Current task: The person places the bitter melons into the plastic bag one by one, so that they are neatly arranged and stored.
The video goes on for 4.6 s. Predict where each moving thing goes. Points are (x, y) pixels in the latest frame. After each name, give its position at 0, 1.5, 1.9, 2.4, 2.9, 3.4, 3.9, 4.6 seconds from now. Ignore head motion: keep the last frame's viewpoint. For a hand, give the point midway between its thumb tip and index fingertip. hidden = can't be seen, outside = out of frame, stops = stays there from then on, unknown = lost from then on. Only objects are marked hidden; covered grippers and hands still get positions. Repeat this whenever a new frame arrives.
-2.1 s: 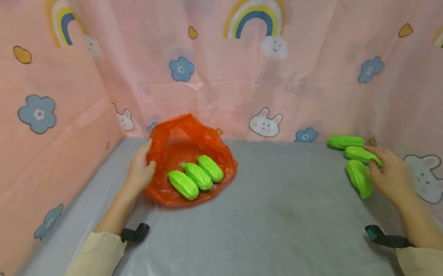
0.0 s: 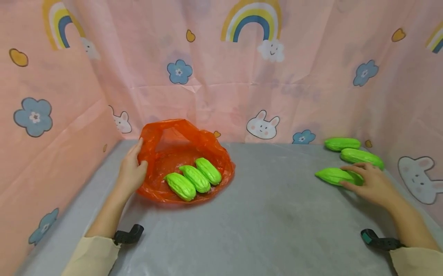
green bitter melon: (339, 177) (325, 163) (315, 158) (289, 145) (254, 137) (226, 134) (216, 136) (211, 140)
right hand: (344, 175) (329, 159) (319, 154) (293, 139) (258, 131) (231, 128) (223, 130) (217, 136)

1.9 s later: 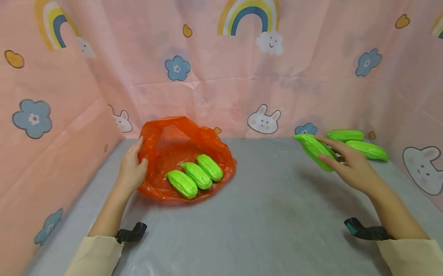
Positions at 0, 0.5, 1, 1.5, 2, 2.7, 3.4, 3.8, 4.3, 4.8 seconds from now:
green bitter melon: (317, 152) (290, 139) (254, 131) (226, 129) (216, 132) (211, 136) (205, 148) (203, 150) (201, 158) (201, 162)
right hand: (321, 148) (295, 133) (259, 125) (231, 123) (222, 126) (217, 132) (210, 142) (207, 145) (204, 151) (204, 153)

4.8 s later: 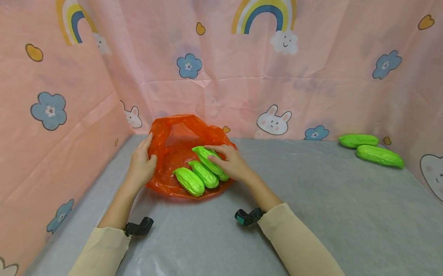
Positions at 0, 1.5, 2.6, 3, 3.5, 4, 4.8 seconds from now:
right hand: (213, 152) (224, 141) (311, 134) (338, 134) (358, 138) (375, 144) (372, 150)

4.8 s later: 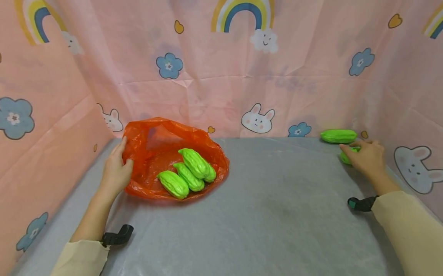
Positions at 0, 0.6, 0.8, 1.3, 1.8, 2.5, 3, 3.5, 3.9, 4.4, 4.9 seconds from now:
green bitter melon: (353, 155) (360, 158) (360, 157) (363, 158) (357, 156) (330, 143) (306, 134) (276, 130) (247, 126) (216, 133) (208, 138)
right hand: (351, 144) (367, 149) (367, 149) (374, 148) (362, 142) (335, 128) (311, 120) (283, 115) (253, 113) (219, 118) (210, 127)

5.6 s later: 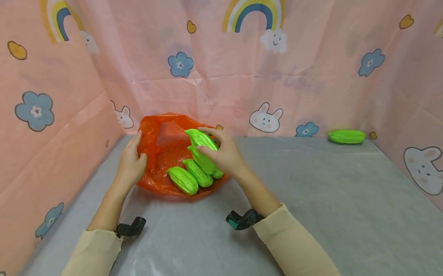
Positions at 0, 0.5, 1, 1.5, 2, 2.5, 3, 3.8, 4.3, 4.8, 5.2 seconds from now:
green bitter melon: (204, 146) (194, 154) (191, 159) (188, 165) (188, 168) (189, 172) stops
right hand: (204, 138) (196, 148) (193, 154) (190, 160) (189, 163) (192, 156) (206, 144) (250, 131) (275, 127) (307, 120) (328, 117)

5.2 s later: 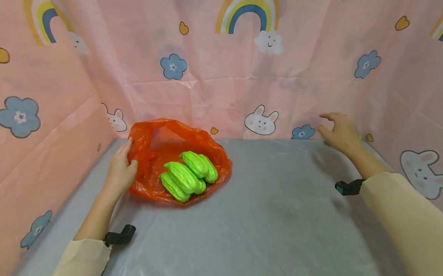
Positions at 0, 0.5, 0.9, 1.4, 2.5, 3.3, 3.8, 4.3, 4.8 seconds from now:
green bitter melon: (341, 140) (341, 140) (341, 140) (340, 136) (340, 142) (341, 146) (332, 139) (314, 128) (279, 125)
right hand: (324, 120) (339, 122) (345, 128) (345, 133) (347, 140) (345, 143) (336, 134) (320, 120) (288, 115)

